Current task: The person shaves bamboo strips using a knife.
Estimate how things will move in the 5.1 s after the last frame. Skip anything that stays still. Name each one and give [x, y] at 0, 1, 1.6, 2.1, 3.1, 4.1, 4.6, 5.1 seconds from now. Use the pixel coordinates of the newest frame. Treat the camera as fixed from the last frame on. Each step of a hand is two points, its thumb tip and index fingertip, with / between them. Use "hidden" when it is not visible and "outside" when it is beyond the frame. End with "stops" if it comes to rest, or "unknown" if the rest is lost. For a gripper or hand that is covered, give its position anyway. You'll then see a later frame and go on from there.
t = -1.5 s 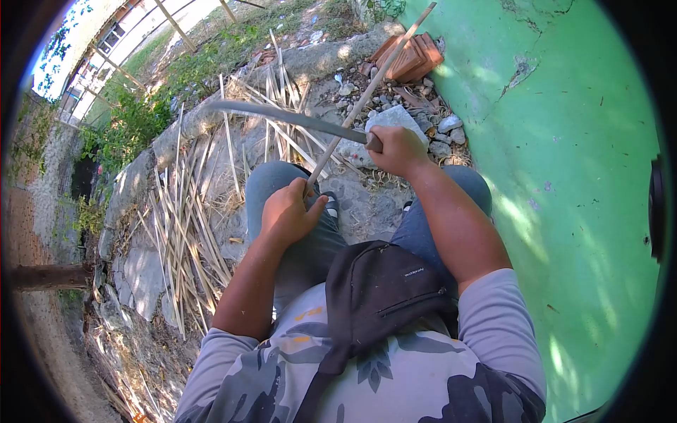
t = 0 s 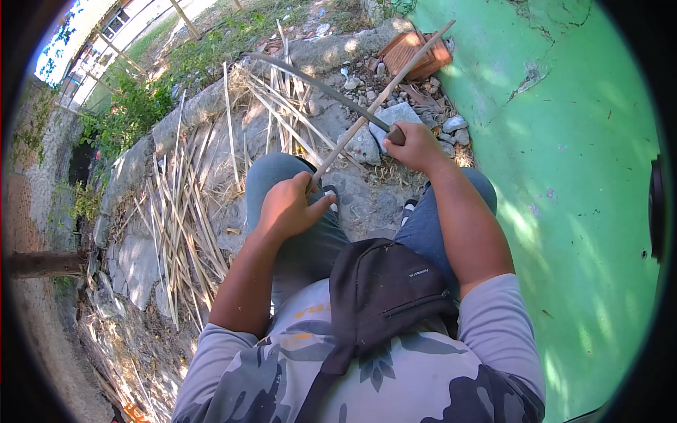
long machete knife: [336, 95] [315, 113] [306, 142] [309, 138] [315, 131] [314, 121] [325, 111] [302, 135]
thin bamboo strip: [377, 104] [377, 92] [381, 95] [382, 95] [377, 101] [365, 90] stops
left hand: [332, 201]/[307, 194] [343, 190]/[321, 186] [343, 193]/[323, 186] [343, 193]/[323, 185] [343, 194]/[321, 186] [335, 187]/[314, 185] stops
right hand: [387, 144]/[393, 139] [378, 150]/[383, 143] [371, 159]/[376, 154] [374, 157]/[377, 151] [378, 155]/[381, 149] [376, 152]/[381, 144] [383, 148]/[385, 142] [371, 158]/[375, 153]

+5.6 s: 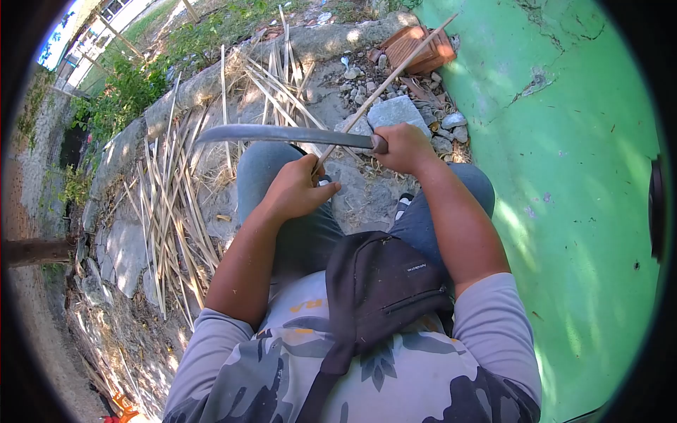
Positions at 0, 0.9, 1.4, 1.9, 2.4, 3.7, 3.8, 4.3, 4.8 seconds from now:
long machete knife: [304, 134] [313, 120] [322, 110] [323, 102] [339, 86] [303, 144] [322, 101] [305, 118] [306, 118]
right hand: [376, 149]/[380, 144] [379, 148]/[384, 143] [380, 145]/[383, 140] [385, 140]/[389, 135] [390, 139]/[392, 134] [376, 154]/[380, 147] [376, 146]/[381, 141] stops

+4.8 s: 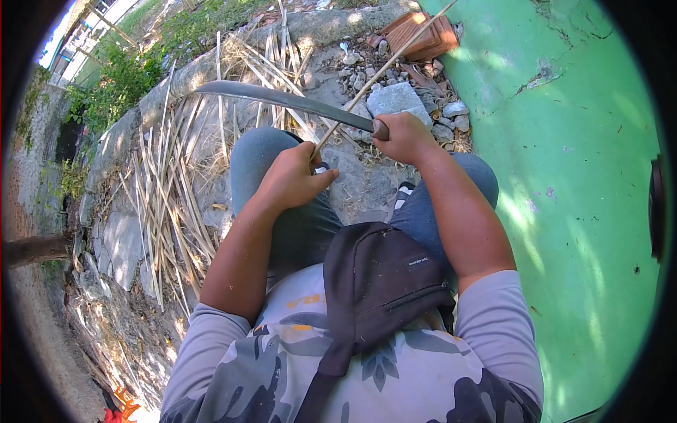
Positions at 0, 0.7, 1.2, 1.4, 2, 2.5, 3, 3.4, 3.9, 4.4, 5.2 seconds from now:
long machete knife: [304, 104] [315, 98] [317, 94] [313, 122] [323, 92] [350, 20] [380, 23] [425, 8] [389, 4] [316, 94] [287, 99]
thin bamboo strip: [377, 76] [383, 82] [385, 80] [393, 89] [389, 76] [387, 69] [407, 99] [402, 108] [430, 68] [340, 86] [320, 117]
left hand: [335, 175]/[312, 166] [335, 176]/[313, 166] [336, 180]/[314, 169] [339, 183]/[316, 171] [337, 181]/[312, 173] [327, 170]/[308, 172] [322, 216]/[305, 211] [319, 238]/[296, 233] [376, 167]/[364, 162] [335, 135]/[324, 136] [333, 149]/[317, 148]
right hand: [374, 137]/[379, 131] [380, 136]/[383, 132] [377, 140]/[380, 133] [386, 141]/[387, 136] [392, 130]/[394, 123] [394, 112]/[401, 110] [406, 117]/[403, 104] [414, 118]/[401, 100] [400, 117]/[394, 98] [382, 130]/[392, 124] [354, 126]/[360, 120]

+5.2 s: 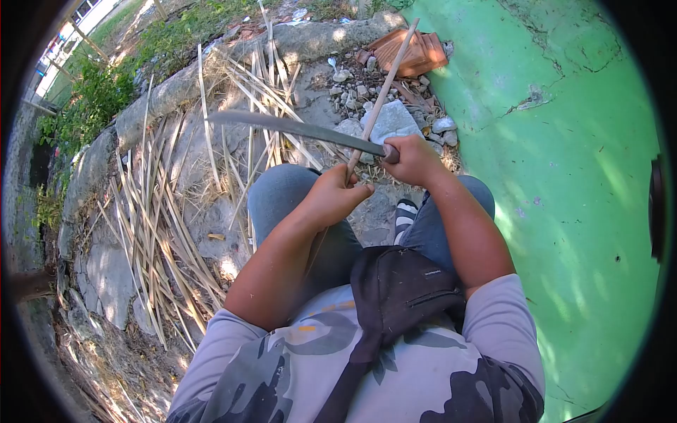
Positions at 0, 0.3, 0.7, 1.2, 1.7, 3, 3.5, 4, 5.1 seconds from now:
long machete knife: [312, 131] [314, 147] [313, 140] [314, 137] [321, 132] [312, 154] [315, 141] [316, 146] [314, 151]
right hand: [383, 161]/[389, 155] [389, 168]/[391, 162] [388, 169]/[389, 163] [388, 167]/[387, 161] [390, 165]/[391, 160] [391, 169]/[391, 162] [391, 169]/[392, 163] stops

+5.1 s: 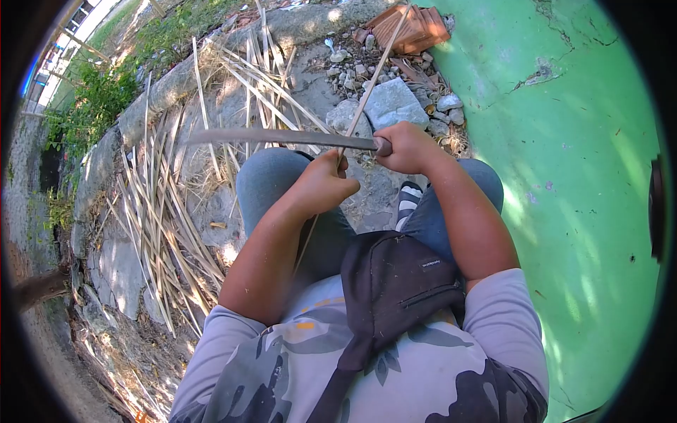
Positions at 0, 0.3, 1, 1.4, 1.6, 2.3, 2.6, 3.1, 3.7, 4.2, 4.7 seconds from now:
long machete knife: [294, 136] [295, 132] [293, 131] [301, 116] [294, 132] [293, 137] [299, 116] [298, 130] [326, 94] [342, 71] [346, 67]
right hand: [378, 156]/[381, 149] [379, 151]/[381, 144] [377, 153]/[379, 146] [379, 147]/[382, 141] [377, 153]/[381, 145] [377, 156]/[376, 147] [381, 149]/[381, 141] [383, 150]/[383, 143] [391, 142]/[392, 138] [394, 131]/[396, 126] [396, 122]/[397, 117]

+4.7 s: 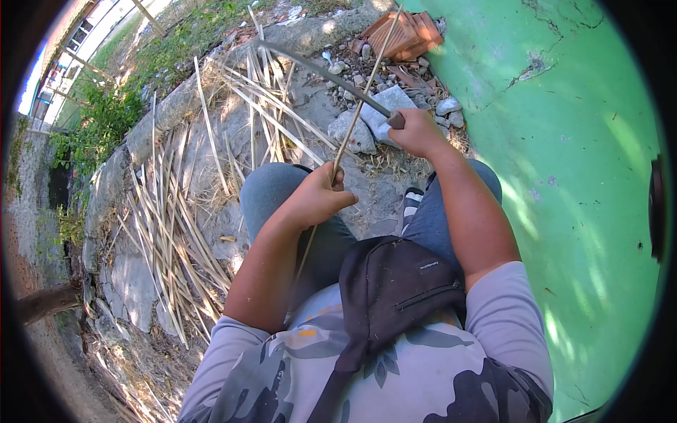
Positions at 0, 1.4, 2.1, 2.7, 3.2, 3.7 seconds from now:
long machete knife: [338, 80] [344, 41] [336, 58] [313, 82] [316, 149] [309, 131]
thin bamboo strip: [344, 143] [332, 164] [366, 170] [369, 163] [357, 155] [349, 161]
left hand: [358, 199]/[341, 184] [327, 174]/[338, 183] [357, 221]/[359, 225] [362, 182]/[366, 190] [364, 180]/[354, 180] [364, 188]/[350, 182]
right hand: [390, 130]/[392, 124] [386, 140]/[383, 131] [389, 155]/[380, 137] [385, 157]/[383, 143] [390, 161]/[395, 153] [382, 158]/[385, 153]

